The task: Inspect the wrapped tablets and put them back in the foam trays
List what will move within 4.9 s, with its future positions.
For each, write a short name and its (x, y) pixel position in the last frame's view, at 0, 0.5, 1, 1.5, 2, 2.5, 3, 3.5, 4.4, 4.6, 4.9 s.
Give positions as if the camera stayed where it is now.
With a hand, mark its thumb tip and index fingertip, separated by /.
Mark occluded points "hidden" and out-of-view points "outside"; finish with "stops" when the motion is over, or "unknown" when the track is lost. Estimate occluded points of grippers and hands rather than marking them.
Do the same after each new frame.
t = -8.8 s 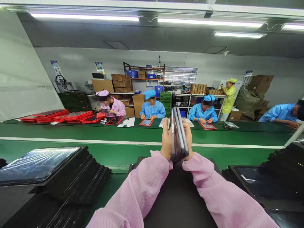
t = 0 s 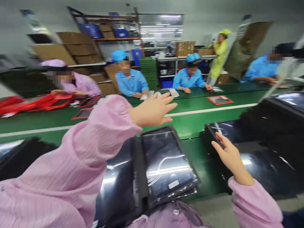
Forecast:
left hand: (169, 120)/(174, 109) (91, 180)/(94, 164) (91, 191)/(95, 180) (97, 168)/(97, 154) (99, 157)/(104, 146) (112, 166)/(112, 161) (149, 177)/(146, 187) (117, 155)/(116, 166) (144, 206)/(150, 197) (147, 199)/(148, 187) (142, 202)/(146, 183)
right hand: (213, 143)/(213, 135) (133, 139)/(131, 138) outside (110, 203)/(97, 212) (120, 138)/(122, 144) (166, 130)/(163, 130) (179, 134)/(176, 127) (180, 135)/(178, 133) (175, 147)/(178, 143) (173, 146)/(178, 142) (164, 146)/(170, 140)

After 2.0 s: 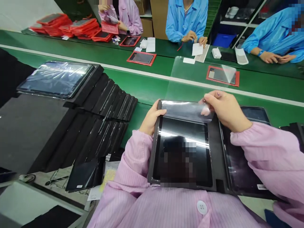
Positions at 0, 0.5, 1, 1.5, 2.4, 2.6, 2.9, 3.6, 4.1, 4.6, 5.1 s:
film-wrapped tablet: (183, 147) (183, 147) (183, 147) (183, 147) (183, 147) (183, 147) (183, 147) (183, 151) (220, 143) outside outside
film-wrapped tablet: (247, 155) (247, 155) (247, 155) (247, 155) (247, 155) (247, 155) (269, 162) (184, 147) (220, 163) outside outside
left hand: (166, 111)/(165, 99) (195, 131)/(188, 122) (235, 162)/(225, 168) (209, 122)/(201, 133) (221, 184)/(227, 179) (221, 177)/(220, 166) (228, 184)/(232, 167) (163, 137)/(162, 124) (193, 129)/(181, 113) unknown
right hand: (200, 99)/(199, 108) (267, 112)/(256, 110) (283, 125)/(277, 113) (290, 129)/(281, 124) (277, 143)/(268, 135) (264, 137)/(261, 132) (297, 143)/(279, 130) (202, 129)/(208, 133) (280, 169)/(244, 139) unknown

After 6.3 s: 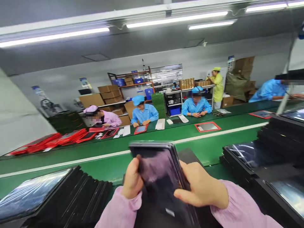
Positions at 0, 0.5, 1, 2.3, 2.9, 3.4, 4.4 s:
film-wrapped tablet: (172, 181) (175, 177) (178, 175) (178, 181) (180, 182) (185, 193) (187, 192)
film-wrapped tablet: (162, 185) (166, 181) (169, 178) (172, 182) (174, 183) (179, 193) (181, 195)

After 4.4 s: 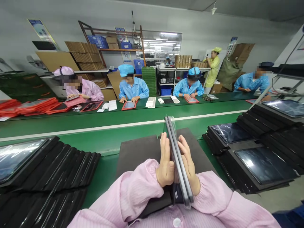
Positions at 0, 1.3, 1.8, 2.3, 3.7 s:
film-wrapped tablet: (181, 160) (180, 136) (182, 137) (192, 135) (195, 135)
film-wrapped tablet: (177, 161) (175, 137) (177, 139) (185, 138) (188, 136)
right hand: (181, 157)/(177, 144) (169, 109)/(164, 103) (169, 109)/(165, 105) unknown

